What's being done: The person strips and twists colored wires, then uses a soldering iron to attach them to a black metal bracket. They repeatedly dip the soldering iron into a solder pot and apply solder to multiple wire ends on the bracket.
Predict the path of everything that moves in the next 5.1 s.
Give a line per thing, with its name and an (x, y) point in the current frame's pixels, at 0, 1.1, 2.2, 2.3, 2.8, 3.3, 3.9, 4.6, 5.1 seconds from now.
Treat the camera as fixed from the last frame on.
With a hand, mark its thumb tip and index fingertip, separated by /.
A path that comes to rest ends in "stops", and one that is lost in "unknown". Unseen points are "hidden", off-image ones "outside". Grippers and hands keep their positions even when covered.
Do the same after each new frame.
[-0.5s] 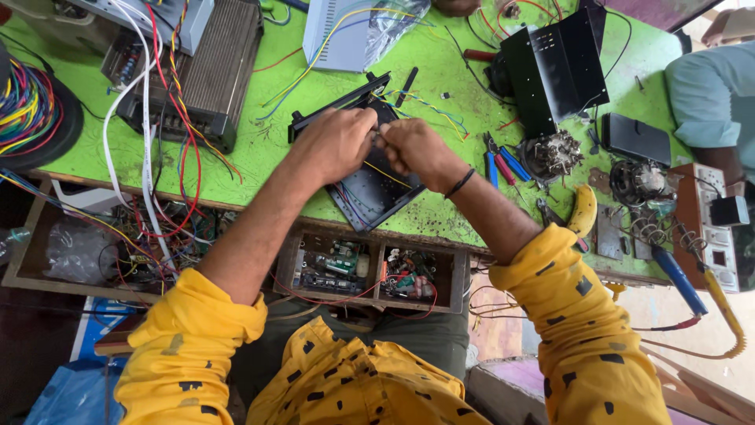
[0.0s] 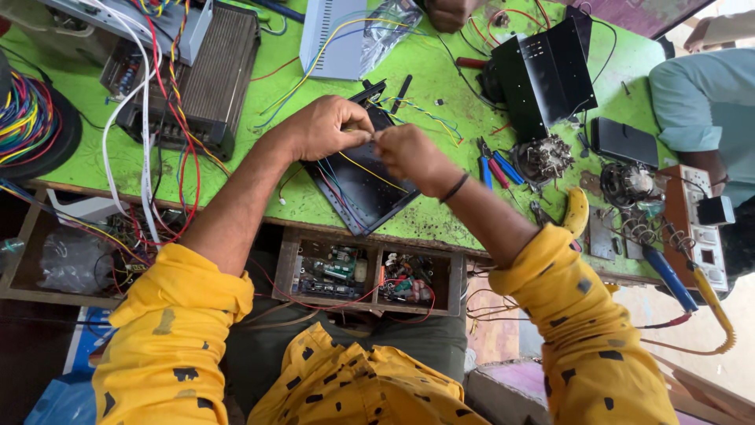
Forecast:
twisted yellow and blue-green wires: (373, 137) (380, 139) (381, 129) (380, 129) (385, 132) (390, 125) (391, 134) (391, 139) (390, 152)
left hand: (376, 140)/(378, 138) (385, 137)/(376, 133) (388, 132)/(384, 126) (387, 132)/(384, 127) (390, 132)/(388, 127) (383, 125)/(376, 123) (388, 133)/(383, 129) (395, 142)/(387, 139) (359, 132)/(353, 142)
right hand: (377, 145)/(377, 150) (387, 147)/(394, 150) (392, 145)/(392, 132) (388, 136)/(392, 135) (391, 142)/(397, 146) (394, 136)/(401, 126) (395, 146)/(396, 137) (395, 158)/(399, 139) (410, 164)/(421, 162)

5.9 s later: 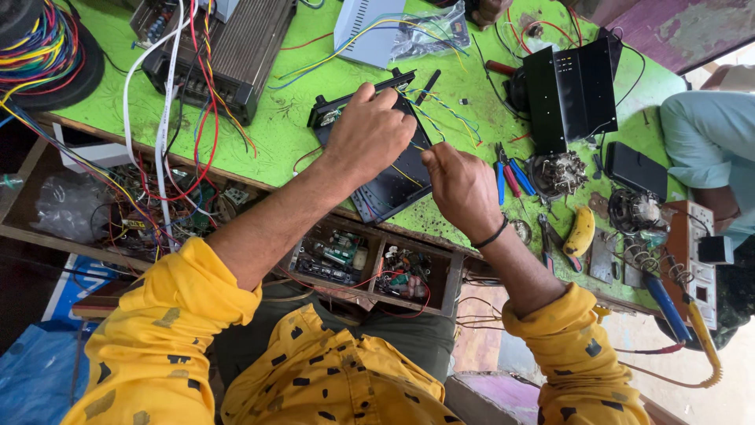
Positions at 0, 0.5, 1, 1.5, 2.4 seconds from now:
left hand: (405, 125)/(395, 129) (402, 144)/(397, 146) (399, 146)/(398, 153) (403, 134)/(396, 146) (415, 162)/(417, 160)
right hand: (423, 156)/(436, 162) (425, 150)/(438, 155) (417, 157)/(422, 151) (425, 148)/(423, 168) (419, 162)/(421, 160)

